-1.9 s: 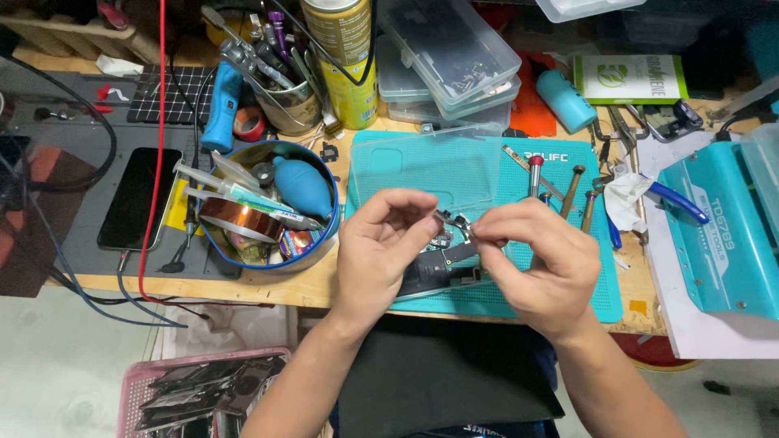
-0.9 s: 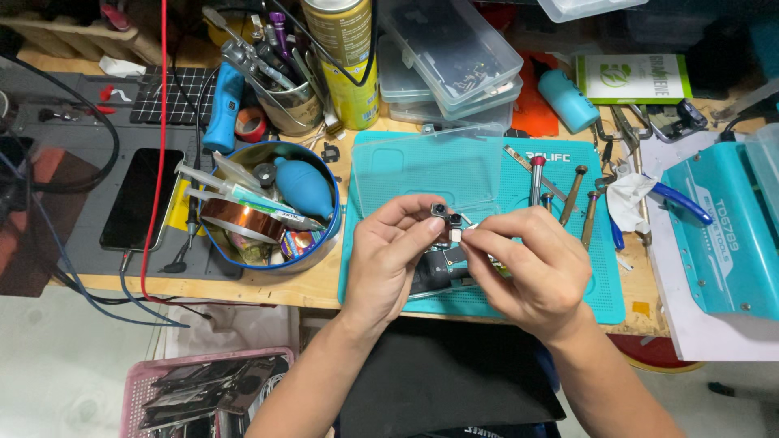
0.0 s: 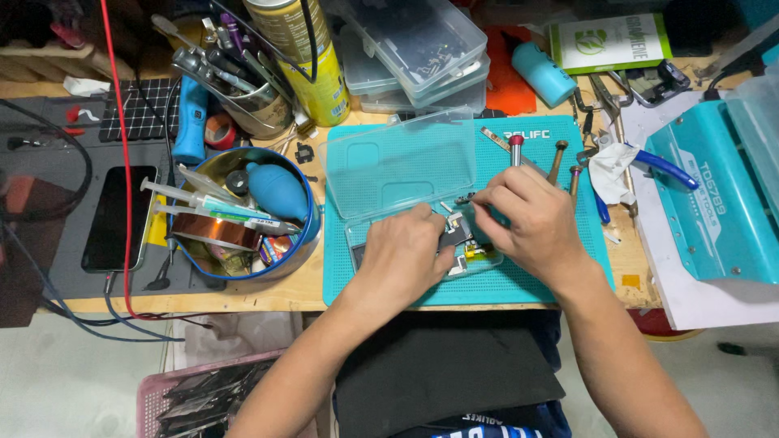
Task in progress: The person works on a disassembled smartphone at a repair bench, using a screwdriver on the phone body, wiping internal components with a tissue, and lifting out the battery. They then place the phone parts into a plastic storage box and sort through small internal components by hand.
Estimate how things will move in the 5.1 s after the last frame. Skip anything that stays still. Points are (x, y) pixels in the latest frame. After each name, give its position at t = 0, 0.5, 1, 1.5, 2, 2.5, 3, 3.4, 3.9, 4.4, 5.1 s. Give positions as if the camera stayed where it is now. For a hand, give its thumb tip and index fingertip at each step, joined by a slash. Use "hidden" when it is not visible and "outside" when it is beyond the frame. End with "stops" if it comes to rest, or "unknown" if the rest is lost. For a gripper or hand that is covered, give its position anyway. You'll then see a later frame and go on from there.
dual-lens camera module: (466, 200) (466, 204) (467, 219) (467, 219) hidden hidden hidden hidden hidden hidden hidden
black phone logic board with thin cable: (450, 237) (401, 196) (419, 204) (435, 223) (438, 225) (444, 235) (443, 237) (442, 243) (441, 235) (435, 225) (381, 197)
left hand: (452, 252)/(437, 237) (386, 204)/(398, 210) (408, 219)/(422, 223) (419, 234)/(434, 241) (421, 235)/(434, 239) (423, 240)/(440, 246) (428, 247)/(437, 216) (428, 249)/(435, 225) (428, 243)/(435, 216) (431, 234)/(432, 191) (400, 205)/(387, 170)
right hand: (477, 206)/(483, 201) (470, 217)/(477, 212) (483, 199)/(477, 186) (480, 216)/(479, 200) (466, 232)/(466, 186) (468, 234)/(469, 202) (465, 236)/(470, 206) (466, 239)/(466, 209) (464, 236)/(465, 200) (463, 226)/(465, 195) (453, 216)/(450, 192)

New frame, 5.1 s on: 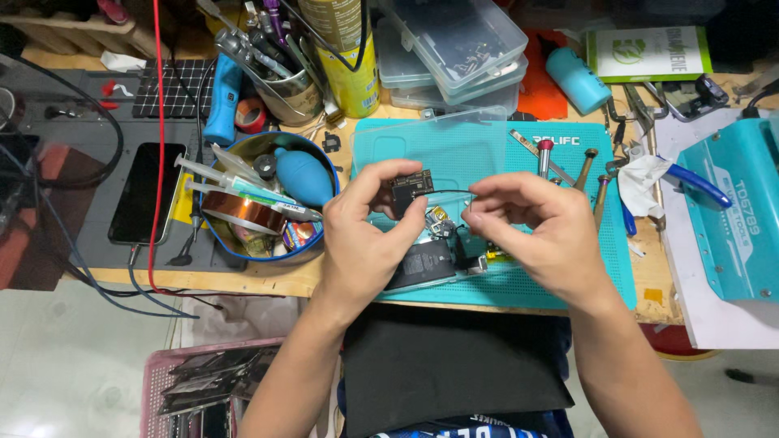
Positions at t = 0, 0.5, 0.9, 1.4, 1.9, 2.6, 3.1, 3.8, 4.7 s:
black phone logic board with thin cable: (410, 191) (413, 189) (414, 190) (438, 201) (440, 202) (430, 191) (421, 187) (387, 199) hidden
left hand: (425, 201)/(416, 165) (422, 197)/(415, 163) (425, 198)/(418, 165) (443, 210)/(442, 178) (445, 212)/(446, 180) (445, 199)/(434, 172) (433, 195)/(425, 167) (389, 209)/(389, 168) (441, 231)/(439, 216)
right hand: (476, 216)/(475, 192) (473, 221)/(468, 196) (466, 257)/(455, 190) (460, 268)/(460, 191) (461, 269)/(462, 201) (466, 232)/(485, 226) (469, 229)/(485, 205) (448, 238)/(460, 218) (476, 258)/(475, 236)

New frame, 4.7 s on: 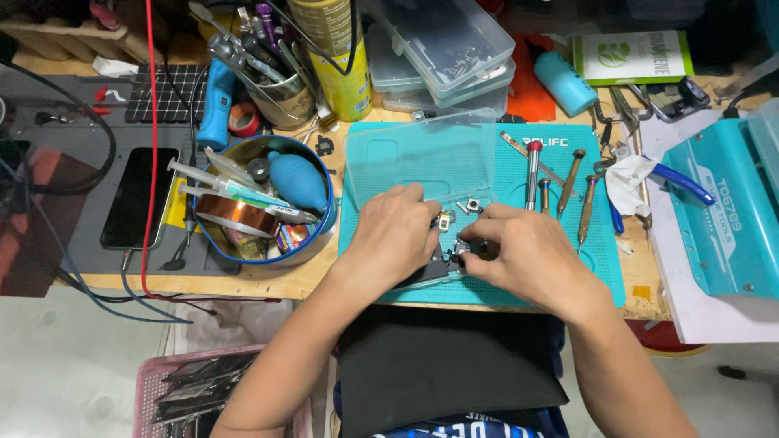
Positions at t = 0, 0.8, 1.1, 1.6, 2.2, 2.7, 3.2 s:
SIM card reader with tray: (442, 221) (437, 219) (445, 206) (457, 208) (459, 201) (455, 188) (426, 180)
left hand: (434, 232)/(432, 217) (434, 228)/(431, 212) (446, 219)/(444, 198) (445, 220)/(448, 194) (449, 227)/(448, 186) (438, 193)/(449, 178) (414, 194)/(422, 170)
right hand: (469, 258)/(468, 236) (519, 204)/(518, 192) (500, 213)/(498, 188) (484, 211)/(473, 196) (485, 200)/(478, 186) (480, 200)/(479, 185) (483, 230)/(493, 205)

